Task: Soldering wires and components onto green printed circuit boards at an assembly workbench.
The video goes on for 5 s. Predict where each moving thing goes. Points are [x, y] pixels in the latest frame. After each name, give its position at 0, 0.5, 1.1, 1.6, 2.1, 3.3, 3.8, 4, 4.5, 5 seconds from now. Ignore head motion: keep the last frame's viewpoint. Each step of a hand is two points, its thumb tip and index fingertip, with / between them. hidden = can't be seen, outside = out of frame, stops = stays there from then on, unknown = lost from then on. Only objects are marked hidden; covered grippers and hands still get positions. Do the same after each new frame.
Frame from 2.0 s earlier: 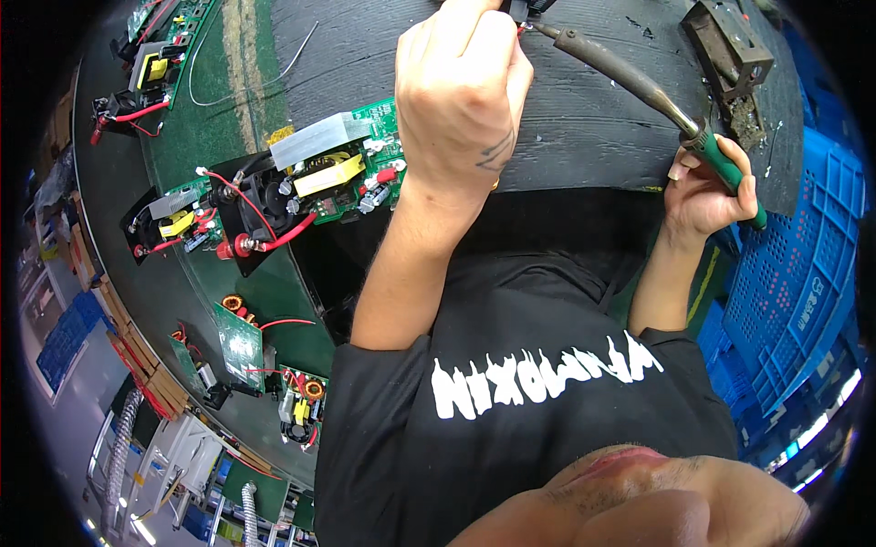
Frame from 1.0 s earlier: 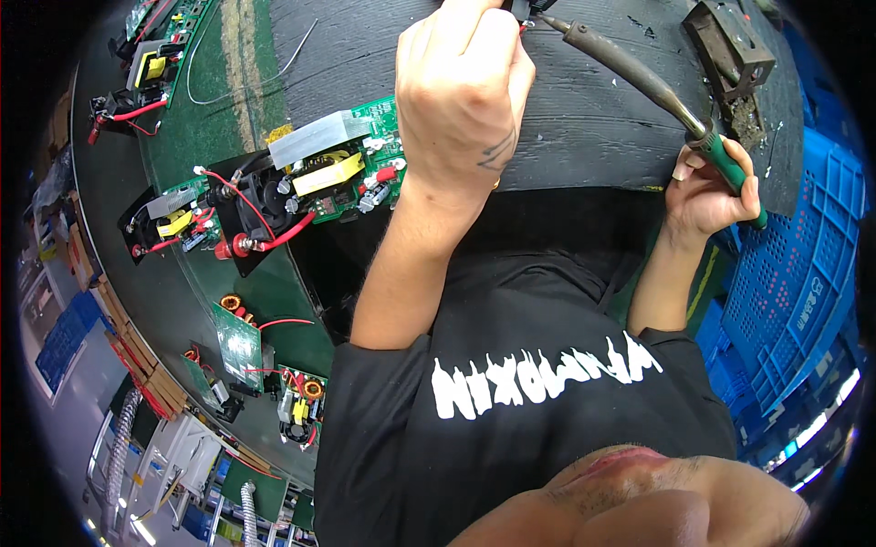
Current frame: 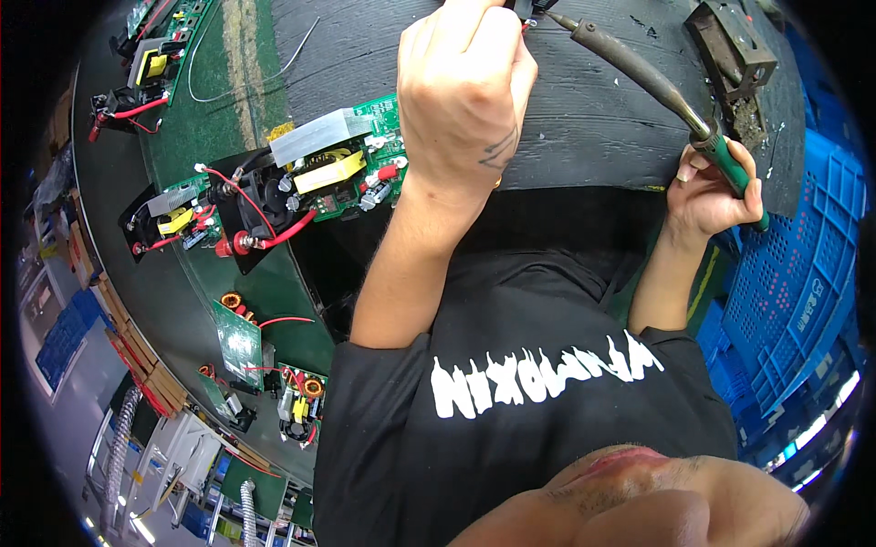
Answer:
green-handled soldering iron: [671, 98] [674, 101] [677, 94] [690, 72] [731, 78] hidden hidden hidden [692, 82] [670, 76]
green circuit board with fan: [344, 163] [344, 163] [349, 188] [329, 205] [149, 403] [219, 377] stops
green circuit board with fan: [226, 398] [226, 398] [226, 398] [226, 398] [226, 398] [257, 434] [259, 450] [224, 467] [95, 327] [222, 242]
black vented socket panel: [531, 7] [540, 8] outside outside hidden hidden hidden hidden hidden hidden
left hand: [527, 23]/[530, 6] [514, 33]/[518, 8] [341, 124]/[328, 101] [327, 148]/[305, 143] [106, 361]/[98, 345] [269, 420]/[238, 416] [247, 450]/[237, 456] [212, 490]/[211, 493] unknown
right hand: [759, 192]/[730, 139] [760, 196]/[731, 142] [756, 181]/[732, 135] [757, 167]/[741, 128] [775, 161]/[758, 130] unknown

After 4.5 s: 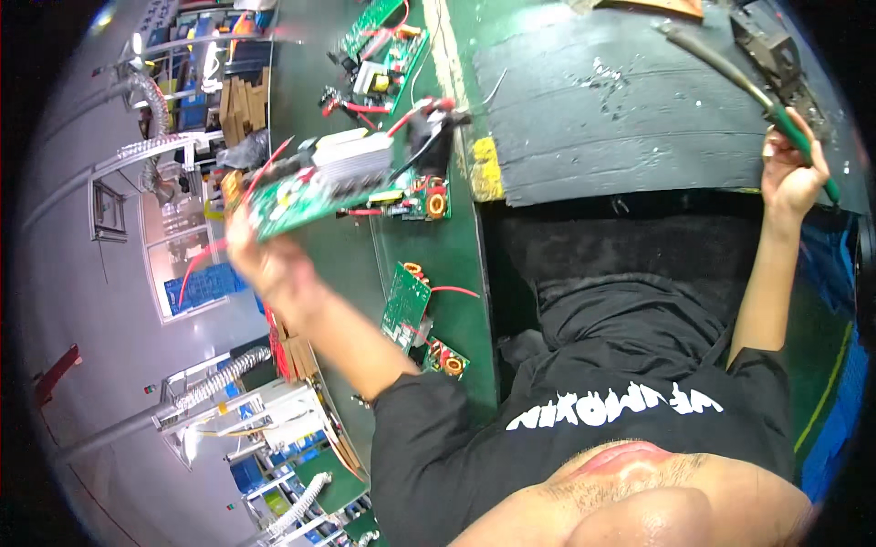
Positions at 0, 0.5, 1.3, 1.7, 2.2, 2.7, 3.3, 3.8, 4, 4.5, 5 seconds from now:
green-handled soldering iron: [760, 96] [743, 96] [771, 88] [770, 93] [759, 106] [744, 115] [742, 115] [758, 102] [772, 90] [775, 96] [772, 89]
green circuit board with fan: [342, 175] [449, 168] [523, 153] [523, 147] [526, 122] stops
black vented socket panel: hidden hidden hidden hidden hidden outside outside [590, 28] [651, 102] [686, 112] [603, 24]
left hand: [244, 227]/[243, 196] [504, 162]/[412, 198] [621, 220]/[565, 161] [529, 143]/[512, 113] [514, 114]/[498, 102] outside outside [537, 41]/[575, 29] [637, 92]/[676, 98] [644, 100]/[661, 90] [574, 37]/[566, 23]
right hand: [809, 142]/[778, 105] [817, 153]/[788, 114] [829, 157]/[802, 114] [829, 157]/[800, 115] [821, 163]/[794, 121] [819, 181]/[789, 138] [818, 180]/[787, 137] [819, 163]/[791, 119] [826, 168]/[805, 121] stops

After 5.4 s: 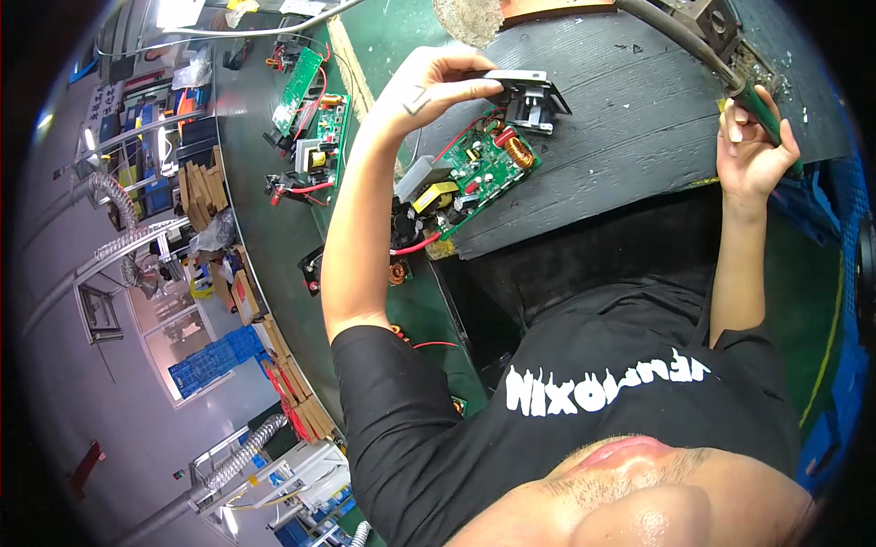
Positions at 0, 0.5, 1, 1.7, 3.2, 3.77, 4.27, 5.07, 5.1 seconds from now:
green-handled soldering iron: [714, 66] [710, 58] [713, 55] [694, 82] [666, 93] [668, 93] [670, 91] stops
black vented socket panel: [527, 98] [499, 69] [500, 85] stops
silver solder wire: [356, 175] [356, 175] [356, 175] [379, 96] [398, 160] [398, 163] [399, 163] [394, 167] [393, 168]
left hand: [498, 88]/[497, 78] [480, 66]/[471, 64] [424, 91]/[417, 79] [372, 123]/[373, 108] [528, 121]/[521, 113] [523, 100]/[512, 103] [520, 102]/[510, 104] [510, 104]/[498, 107] [510, 103]/[498, 107]
right hand: [787, 127]/[753, 82] [788, 126]/[752, 79] [791, 128]/[756, 85] [787, 129]/[741, 89] [767, 118]/[714, 90] [767, 119]/[715, 90] [766, 117]/[716, 90] [770, 113]/[719, 84] [771, 113]/[719, 84]

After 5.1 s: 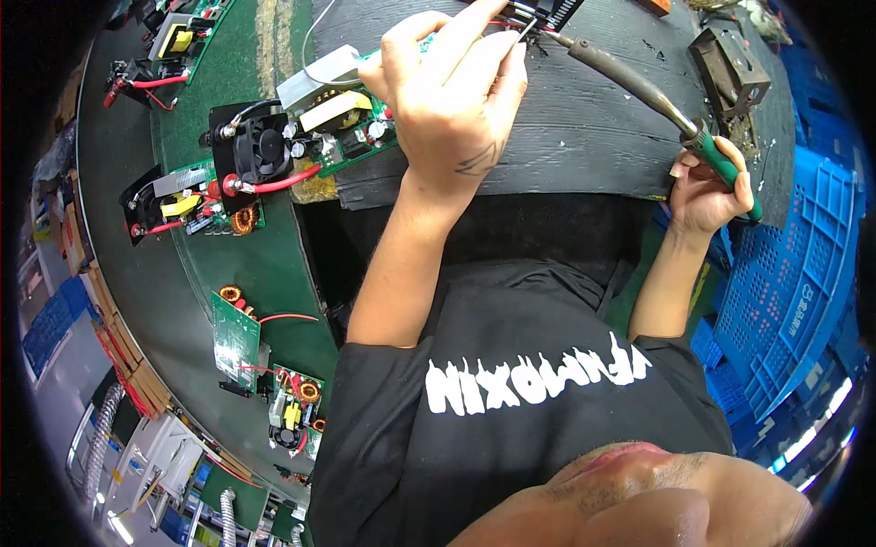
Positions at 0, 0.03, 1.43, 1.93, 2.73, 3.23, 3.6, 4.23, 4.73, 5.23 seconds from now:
green-handled soldering iron: [667, 108] [666, 108] [669, 105] [669, 104] [676, 100] [685, 104] [680, 103] [684, 105] stops
silver solder wire: [305, 52] [304, 53] hidden [310, 48] [267, 87] outside [273, 29] stops
right hand: [749, 181]/[714, 131] [750, 182]/[715, 132] [750, 182]/[717, 132] [750, 183]/[716, 131] [752, 181]/[725, 131] [749, 179]/[720, 129] [749, 181]/[722, 133] [751, 184]/[724, 134] [751, 186]/[726, 135] [754, 191]/[732, 141]

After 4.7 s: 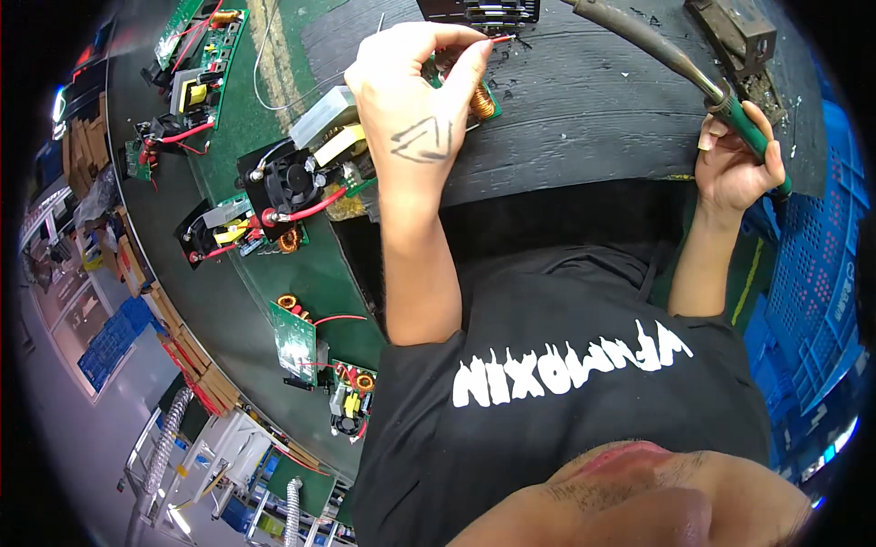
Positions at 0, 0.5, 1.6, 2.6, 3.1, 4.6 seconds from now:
green-handled soldering iron: [693, 74] [694, 75] [697, 76] [692, 72] [695, 73] [661, 74]
black vented socket panel: [485, 11] [485, 11] [485, 11] [503, 2] [504, 3] [498, 12]
left hand: [484, 47]/[473, 39] [474, 57]/[460, 31] [504, 30]/[502, 14] [513, 36]/[506, 20] [509, 30]/[502, 18] [507, 19]/outside
right hand: [779, 153]/[742, 99] [781, 159]/[748, 105] [782, 157]/[746, 99] [782, 157]/[747, 101] [783, 157]/[747, 101] [764, 142]/[717, 88]

